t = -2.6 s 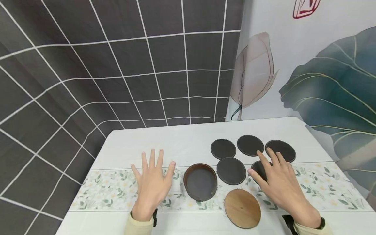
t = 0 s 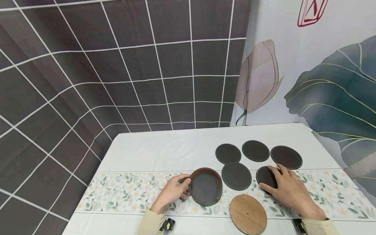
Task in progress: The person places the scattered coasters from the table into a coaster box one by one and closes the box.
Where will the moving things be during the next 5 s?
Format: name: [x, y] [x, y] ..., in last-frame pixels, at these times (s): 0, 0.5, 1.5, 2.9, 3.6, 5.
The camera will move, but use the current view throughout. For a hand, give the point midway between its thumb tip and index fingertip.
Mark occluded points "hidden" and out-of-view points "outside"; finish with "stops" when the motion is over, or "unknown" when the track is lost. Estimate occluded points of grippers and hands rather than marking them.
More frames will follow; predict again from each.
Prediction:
round black coaster: [270, 180] [269, 180] [268, 179] [251, 171] [232, 174] [208, 181]
right hand: [268, 176] [269, 178] [268, 180] [250, 173] [231, 176] [205, 184]

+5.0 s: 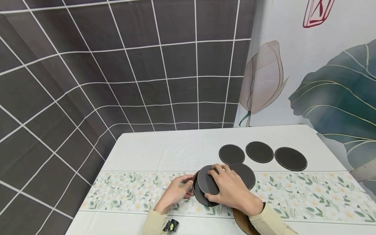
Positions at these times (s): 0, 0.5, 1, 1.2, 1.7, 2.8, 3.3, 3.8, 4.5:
round black coaster: [211, 181] [209, 183] [209, 184] [209, 184] [209, 186] [209, 190] stops
right hand: [209, 184] [206, 186] [206, 188] [206, 190] [208, 193] [208, 191] [213, 185] [219, 181] [234, 178]

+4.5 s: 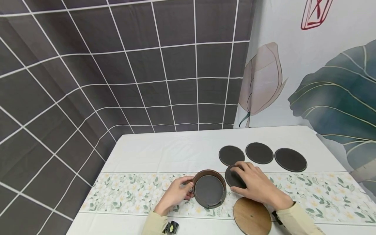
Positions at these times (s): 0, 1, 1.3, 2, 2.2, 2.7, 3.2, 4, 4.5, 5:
round black coaster: [239, 178] [239, 177] [239, 178] [238, 178] [238, 177] [236, 174] [233, 173] [223, 178] [216, 182] [213, 185]
right hand: [234, 179] [241, 183] [241, 183] [240, 182] [240, 180] [238, 177] [235, 176] [224, 181] [217, 186] [214, 189]

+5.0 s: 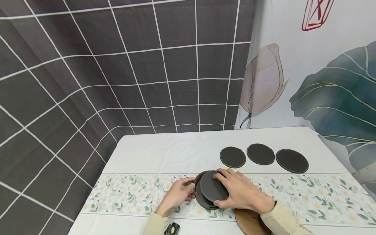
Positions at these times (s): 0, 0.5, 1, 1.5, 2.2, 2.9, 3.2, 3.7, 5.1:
round black coaster: [214, 186] [213, 187] [210, 188] [209, 190] stops
right hand: [216, 191] [214, 192] [212, 192] [212, 193] [214, 186] [224, 164] [227, 157] [226, 154] [231, 162]

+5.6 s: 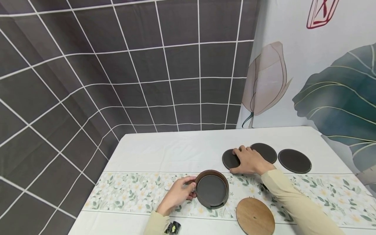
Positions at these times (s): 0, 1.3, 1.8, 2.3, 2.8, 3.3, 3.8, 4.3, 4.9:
round black coaster: [234, 159] [230, 164] [225, 170] [220, 176] [216, 182] [214, 187] [213, 187] stops
right hand: [234, 162] [231, 168] [226, 174] [221, 180] [217, 187] [215, 193] [213, 193] [211, 193] [214, 188]

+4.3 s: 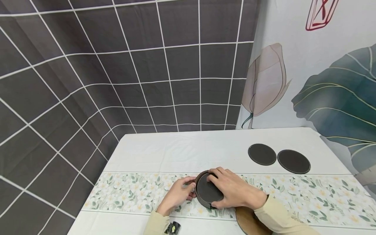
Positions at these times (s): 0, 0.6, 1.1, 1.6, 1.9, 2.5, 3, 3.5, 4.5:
right hand: [211, 193] [214, 188] [224, 180] [243, 171] [258, 164] [287, 155] [295, 159] [295, 161] [295, 163]

